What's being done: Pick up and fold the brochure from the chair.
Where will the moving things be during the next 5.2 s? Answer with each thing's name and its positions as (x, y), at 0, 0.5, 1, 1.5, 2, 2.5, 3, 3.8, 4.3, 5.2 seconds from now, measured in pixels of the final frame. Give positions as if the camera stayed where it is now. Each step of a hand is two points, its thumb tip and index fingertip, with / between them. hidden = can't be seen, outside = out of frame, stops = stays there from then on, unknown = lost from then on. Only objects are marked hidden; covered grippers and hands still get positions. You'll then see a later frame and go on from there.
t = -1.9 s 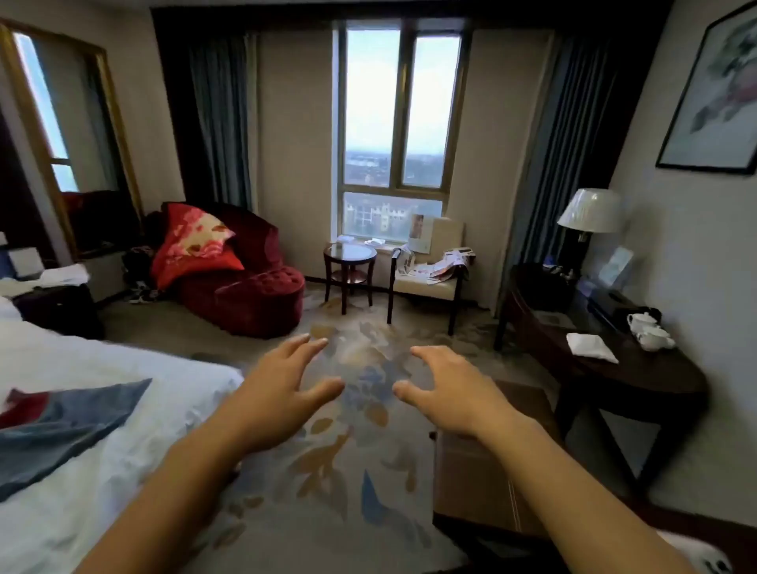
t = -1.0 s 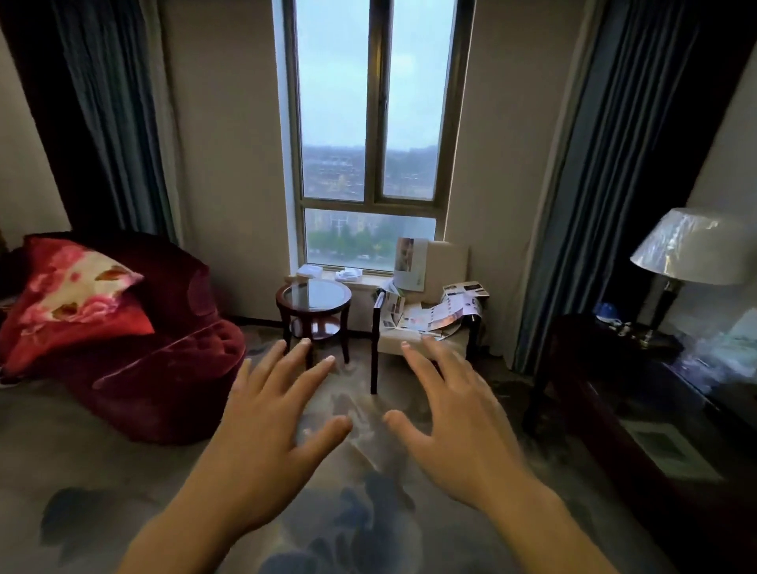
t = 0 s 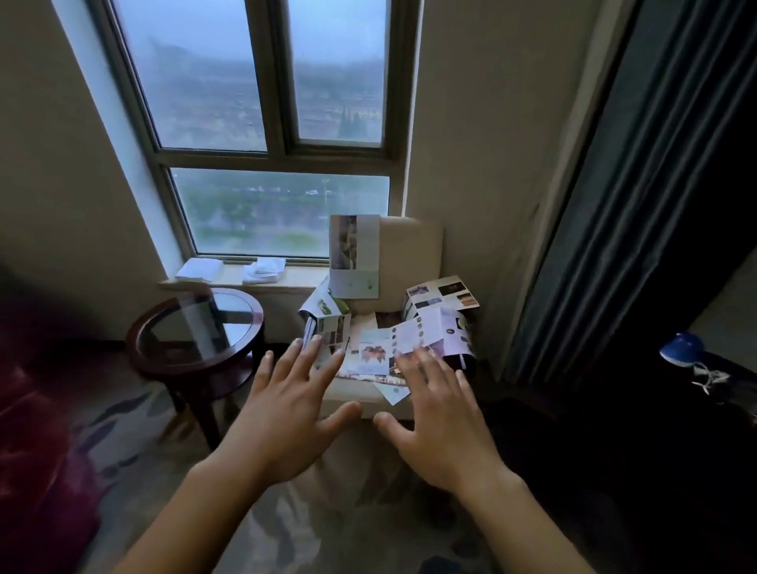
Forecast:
food brochure with crab cover: (420, 337) (420, 337) (420, 337) (420, 337) (420, 322) (398, 261) (376, 251) (392, 250) (395, 257) (379, 254)
left hand: (357, 400)/(343, 334) (391, 290)/(383, 269) (401, 285)/(394, 278) (409, 299)/(405, 295) (400, 297)/(395, 295) (392, 242)/(397, 247) (369, 226)/(371, 234) (362, 249)/(361, 262) (370, 250)/(377, 258) (378, 244)/(379, 250)
right hand: (373, 410)/(396, 345) (396, 305)/(410, 286) (410, 297)/(417, 288) (419, 308)/(425, 303) (427, 295)/(423, 297) (409, 232)/(405, 231) (391, 242)/(398, 243) (395, 233)/(391, 238) (406, 237)/(404, 242) (396, 243)/(402, 252)

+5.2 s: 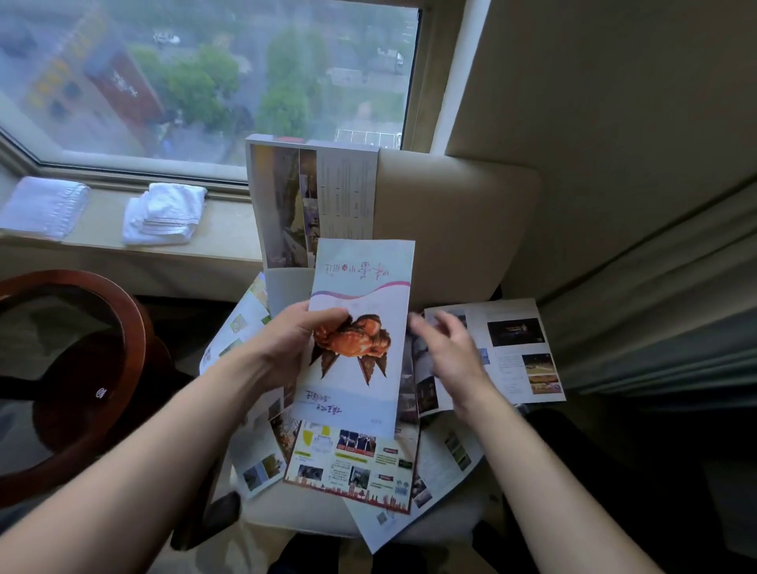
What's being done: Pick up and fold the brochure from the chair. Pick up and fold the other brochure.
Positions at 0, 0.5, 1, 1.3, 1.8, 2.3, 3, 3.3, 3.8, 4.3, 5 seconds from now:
food brochure with crab cover: (357, 337) (380, 335) (373, 335) (381, 346) (397, 359) (384, 452) (407, 476) (413, 463) stops
pink brochure with wine jar cover: (491, 353) (491, 353) (491, 353) (491, 353) (491, 353) (491, 353) (491, 353) (417, 359) (446, 342) (500, 228) (436, 248)
left hand: (353, 318)/(359, 314) (377, 317)/(360, 303) (360, 329)/(373, 312) (368, 324)/(353, 315) (371, 373)/(376, 355) (391, 393)/(402, 349) (377, 434)/(378, 407) (380, 413)/(378, 399) (452, 398)/(449, 339) (467, 224)/(476, 241) (413, 231)/(441, 179)
right hand: (408, 311)/(424, 307) (391, 315)/(384, 307) (396, 325)/(410, 313) (403, 338)/(392, 321) (418, 359)/(435, 336) (388, 434)/(392, 413) (413, 475)/(442, 481) (413, 406)/(446, 407) (466, 357)/(482, 361) (442, 253)/(456, 241) (388, 229)/(435, 174)

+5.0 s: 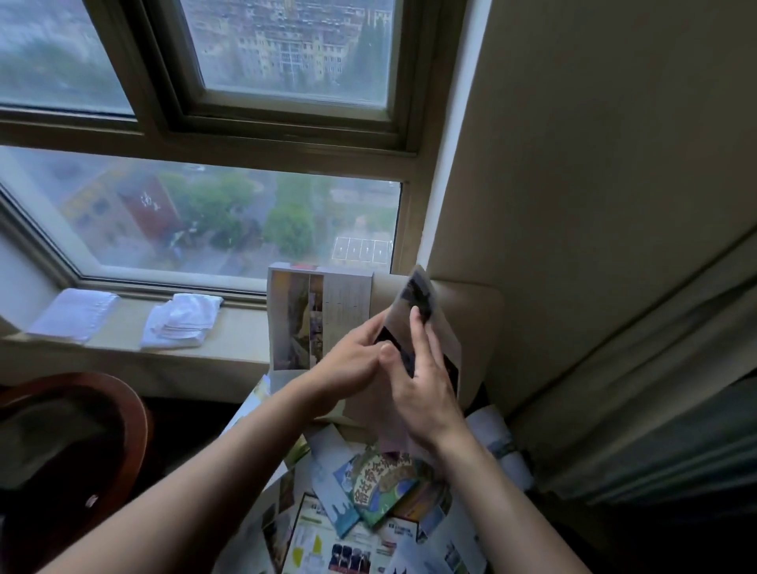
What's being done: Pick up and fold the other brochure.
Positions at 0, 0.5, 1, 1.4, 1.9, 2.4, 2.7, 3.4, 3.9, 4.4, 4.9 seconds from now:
pink brochure with wine jar cover: (408, 361) (411, 384) (406, 397) (406, 395) (426, 381) (415, 393) (411, 382) (414, 389) (419, 395) (407, 412) outside
left hand: (397, 344)/(416, 307) (367, 349)/(348, 332) (350, 379)/(350, 369) (396, 339)/(420, 336) (359, 361)/(347, 367) (401, 361)/(407, 355) (395, 330)/(410, 345) (356, 357)/(359, 364) (403, 383)/(399, 352) (387, 393)/(393, 386) (391, 543)/(385, 535)
right hand: (378, 344)/(412, 303) (434, 338)/(413, 310) (444, 338)/(415, 310) (388, 349)/(395, 330) (448, 353)/(423, 329) (438, 359)/(437, 332) (378, 366)/(396, 351) (452, 363)/(435, 360) (431, 388)/(416, 383) (431, 401)/(435, 386) outside

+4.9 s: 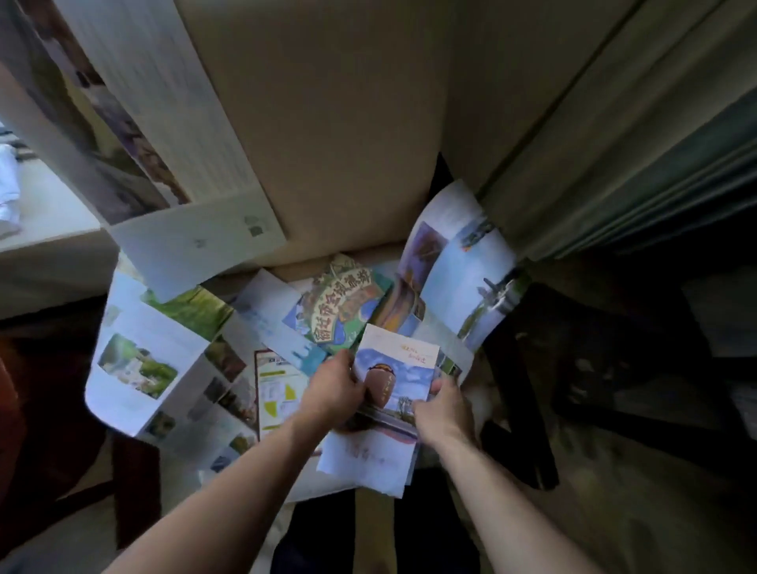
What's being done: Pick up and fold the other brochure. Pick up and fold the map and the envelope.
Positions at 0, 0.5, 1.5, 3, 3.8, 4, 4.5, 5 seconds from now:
pink brochure with wine jar cover: (381, 408) (403, 432) (394, 451) stops
green illustrated map: (341, 302) (341, 302) (339, 307) (290, 363) (296, 374) (311, 385) (372, 338) (364, 314)
left hand: (363, 375)/(354, 370) (386, 404)/(374, 399) (321, 329)/(293, 319) (296, 336)/(295, 324) (298, 342)/(283, 338) (308, 382)/(300, 378) (311, 326)/(265, 355) (295, 345)/(265, 321)
right hand: (417, 400)/(423, 388) (414, 428)/(430, 421) (359, 316)/(375, 312) (301, 360)/(302, 349) (309, 396)/(301, 373) (338, 392)/(329, 379) (392, 343)/(391, 336) (386, 324)/(381, 316)

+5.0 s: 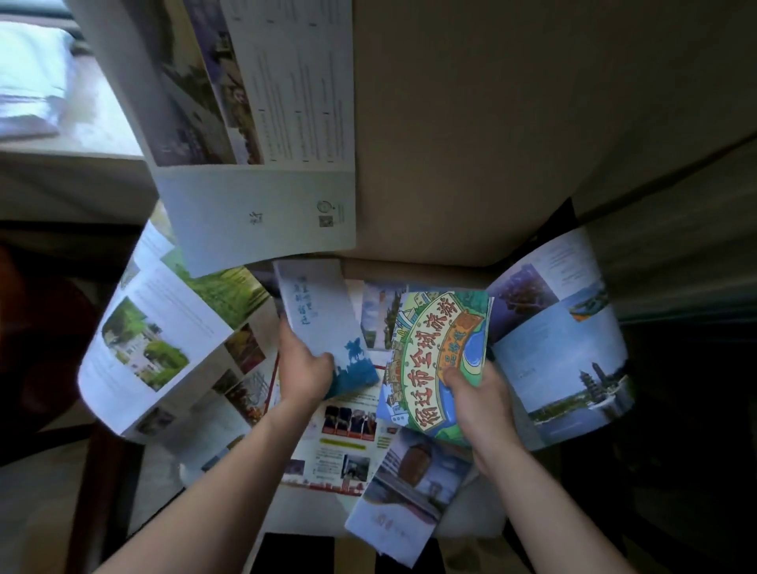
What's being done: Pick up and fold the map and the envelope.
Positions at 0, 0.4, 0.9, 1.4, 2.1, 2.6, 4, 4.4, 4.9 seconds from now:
green illustrated map: (435, 361) (434, 377) (427, 379) (432, 371) (440, 358) (432, 395) (441, 394) (422, 391) (421, 381)
white and teal envelope: (323, 325) (337, 339) (346, 336) (372, 353) (373, 396) (372, 431) (321, 333) (345, 324) (344, 334)
left hand: (327, 356)/(300, 319) (375, 388)/(327, 329) (367, 383)/(330, 331) (378, 386)/(370, 360) (414, 453)/(378, 351) (332, 404)/(353, 435) (286, 354)/(286, 364) (336, 354)/(326, 362) (330, 385)/(338, 368)
right hand: (448, 371)/(446, 361) (443, 382)/(442, 373) (437, 385)/(437, 373) (425, 379)/(429, 366) (405, 378)/(402, 358) (420, 405)/(434, 382) (463, 417)/(468, 387) (438, 398)/(439, 370) (435, 383)/(443, 354)

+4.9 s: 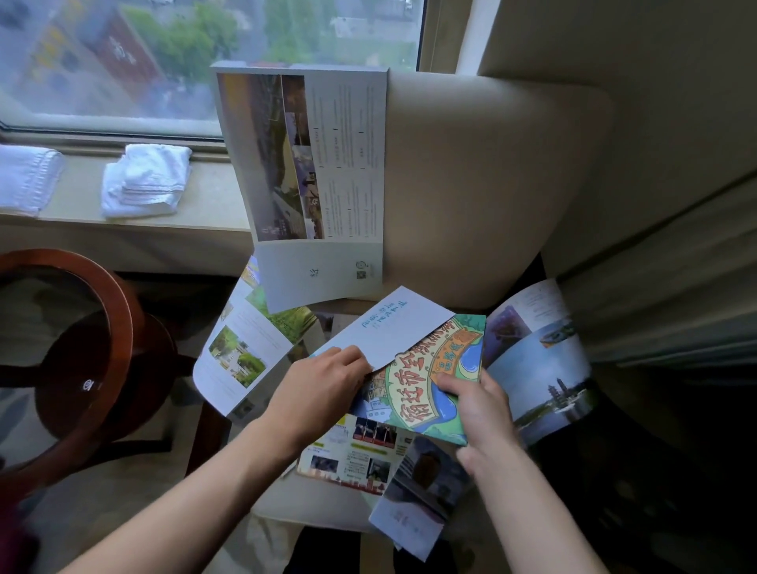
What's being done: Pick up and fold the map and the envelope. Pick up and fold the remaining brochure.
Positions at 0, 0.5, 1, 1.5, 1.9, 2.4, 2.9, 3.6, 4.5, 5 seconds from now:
green illustrated map: (426, 381) (437, 382) (462, 382) (454, 379) (476, 470) (438, 505) stops
white and teal envelope: (378, 335) (385, 340) (395, 381) (396, 400) (429, 486) (440, 471) (419, 470) (413, 481) stops
red-bordered leaflet: (361, 440) (361, 440) (361, 440) (361, 440) (361, 440) (361, 440) (376, 424) (357, 368) (416, 338) (429, 323)
left hand: (366, 376)/(371, 367) (351, 387)/(369, 375) (419, 430)/(430, 420) (384, 382)/(371, 362) (418, 472)/(407, 451) (409, 480)/(415, 426) (374, 402)/(382, 368) (392, 348)/(405, 331) (397, 351)/(401, 347) (434, 363)/(441, 341)
right hand: (434, 379)/(440, 362) (442, 382)/(454, 363) (416, 385)/(434, 374) (414, 405)/(464, 349) (437, 506)/(484, 468) (412, 495)/(439, 450) (395, 484)/(435, 439) (377, 372)/(428, 349) (470, 344)/(466, 329) (416, 330)/(409, 329)

